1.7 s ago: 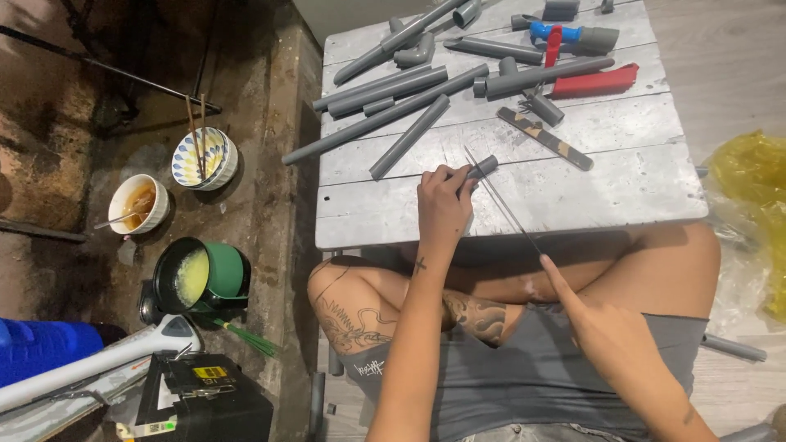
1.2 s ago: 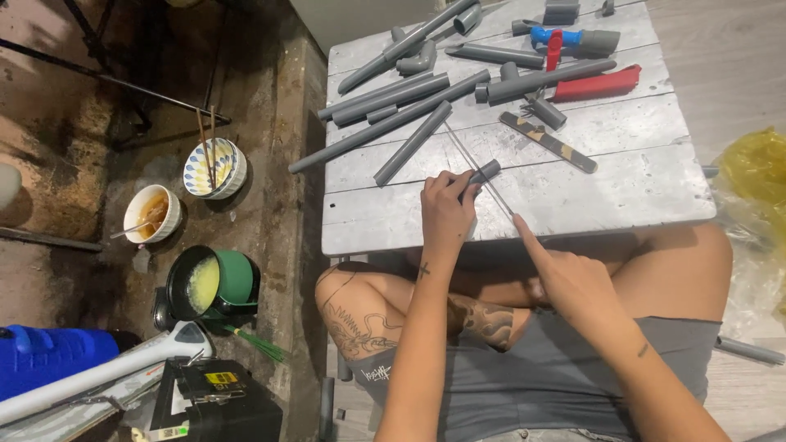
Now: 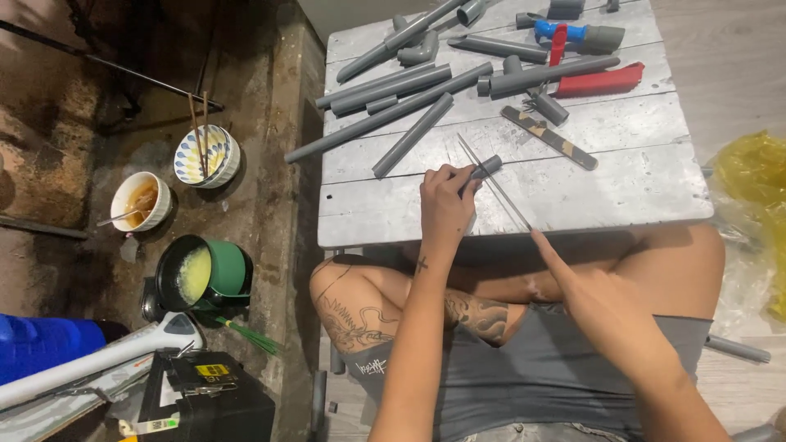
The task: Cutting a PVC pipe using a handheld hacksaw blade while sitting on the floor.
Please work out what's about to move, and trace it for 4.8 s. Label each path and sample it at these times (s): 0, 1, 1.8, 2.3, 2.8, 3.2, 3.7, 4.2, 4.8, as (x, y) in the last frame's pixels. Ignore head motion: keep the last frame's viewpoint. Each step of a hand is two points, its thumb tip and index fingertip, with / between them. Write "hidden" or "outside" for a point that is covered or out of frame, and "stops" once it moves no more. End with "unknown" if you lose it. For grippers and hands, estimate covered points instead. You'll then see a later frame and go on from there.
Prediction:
hacksaw blade: (495, 183) (491, 180) (494, 182) (514, 202) (511, 192) (502, 191) (499, 189) stops
right hand: (591, 300)/(541, 232) (579, 299)/(532, 233) (585, 305)/(538, 237) (607, 325)/(568, 257) (585, 316)/(555, 252) (573, 321)/(540, 255) (572, 317)/(539, 254) (569, 307)/(536, 251) (569, 308)/(537, 249)

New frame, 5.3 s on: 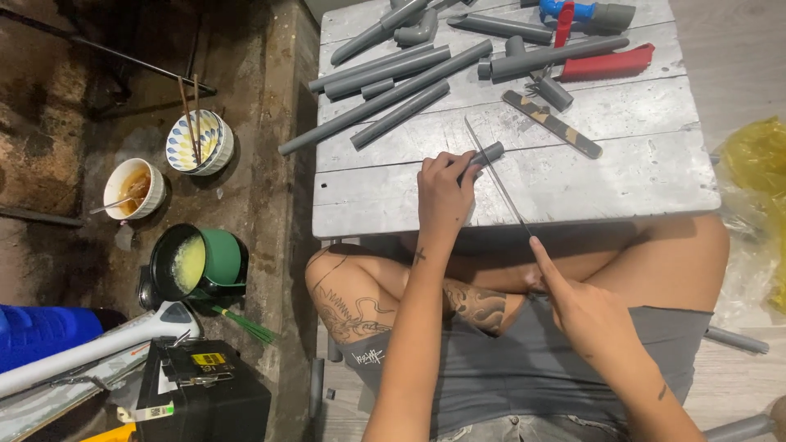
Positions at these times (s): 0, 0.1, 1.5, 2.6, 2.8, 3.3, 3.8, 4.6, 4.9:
hacksaw blade: (499, 177) (499, 180) (515, 197) (491, 165) (503, 183) (484, 153) (494, 168) (483, 150) (513, 193)
right hand: (567, 301)/(537, 243) (571, 303)/(539, 245) (604, 337)/(558, 262) (564, 288)/(531, 225) (584, 317)/(546, 246) (553, 277)/(521, 212) (562, 291)/(531, 228) (566, 270)/(520, 209) (600, 330)/(557, 254)

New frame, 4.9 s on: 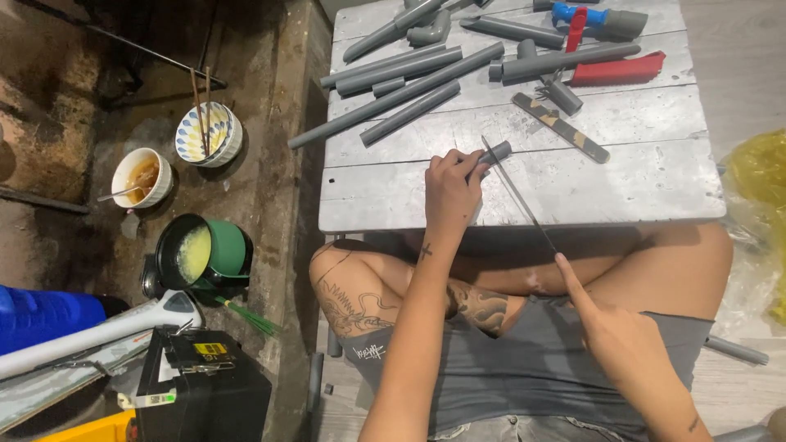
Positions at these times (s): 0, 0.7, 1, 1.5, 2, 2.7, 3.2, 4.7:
hacksaw blade: (519, 195) (523, 200) (506, 174) (519, 195) (493, 154) (504, 165) (494, 152) (492, 146)
right hand: (602, 334)/(562, 257) (604, 339)/(564, 262) (583, 303)/(547, 234) (605, 336)/(563, 256) (553, 280)/(532, 213) (558, 283)/(543, 233) (542, 263)/(528, 211) (539, 263)/(523, 208)

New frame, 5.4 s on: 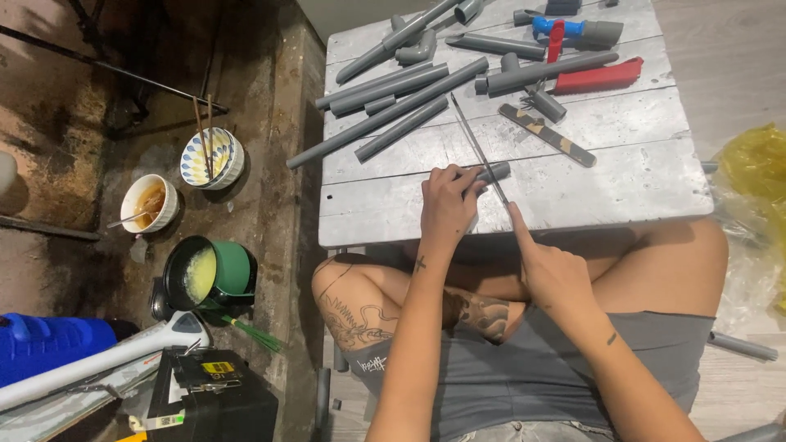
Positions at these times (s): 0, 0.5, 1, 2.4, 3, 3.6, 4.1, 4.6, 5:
hacksaw blade: (480, 150) (490, 170) (490, 171) (503, 192) (501, 195) (480, 152) (516, 222) (543, 197) (537, 205)
right hand: (532, 262)/(515, 206) (542, 286)/(524, 229) (540, 290)/(521, 230) (568, 317)/(539, 253) (557, 313)/(534, 258) (532, 268)/(510, 210) (582, 361)/(556, 289) (590, 321)/(581, 271) (582, 320)/(574, 269)

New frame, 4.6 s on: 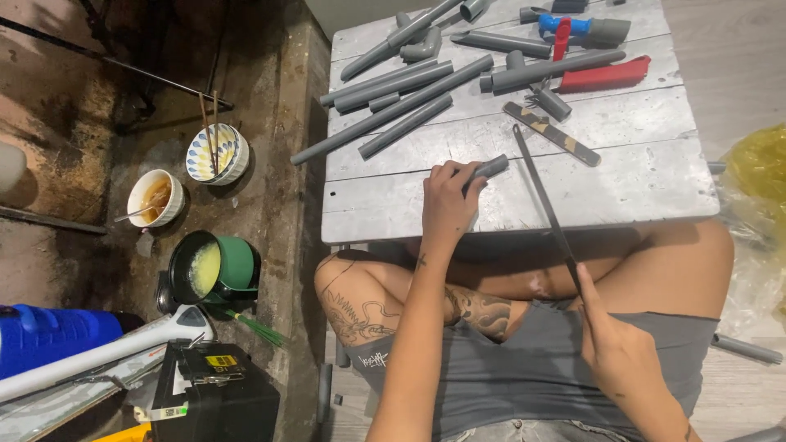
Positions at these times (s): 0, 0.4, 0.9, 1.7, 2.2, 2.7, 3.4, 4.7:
hacksaw blade: (545, 196) (539, 204) (538, 205) (538, 205) (540, 205) (510, 193) (511, 207) (514, 213)
right hand: (590, 321)/(582, 271) (582, 320)/(575, 269) (578, 316)/(574, 267) (573, 313)/(573, 265) (573, 313)/(577, 262) (566, 307)/(550, 258) (567, 322)/(549, 271) (576, 335)/(554, 280)

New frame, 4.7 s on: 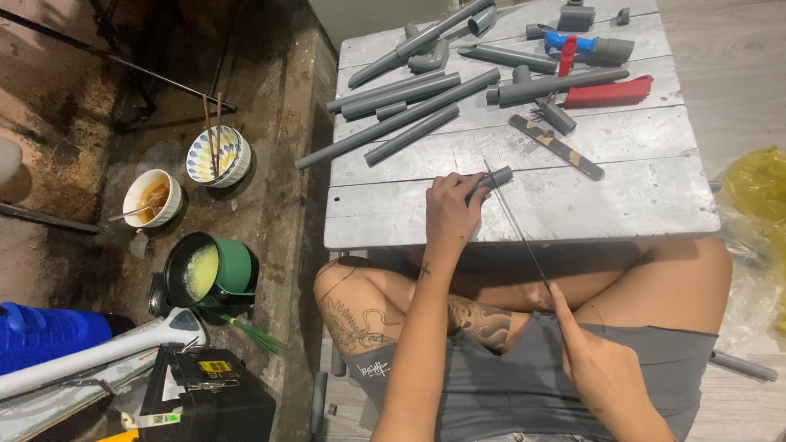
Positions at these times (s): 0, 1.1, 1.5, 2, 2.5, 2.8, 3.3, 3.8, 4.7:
hacksaw blade: (516, 222) (495, 180) (499, 190) (497, 191) (494, 187) (500, 178) (500, 181) (495, 162) (489, 158)
right hand: (575, 346)/(555, 290) (535, 293)/(527, 240) (551, 302)/(536, 254) (537, 296)/(529, 251) (532, 298)/(519, 239) (541, 296)/(529, 236) (540, 299)/(531, 242) (532, 270)/(522, 214) (534, 272)/(519, 214)

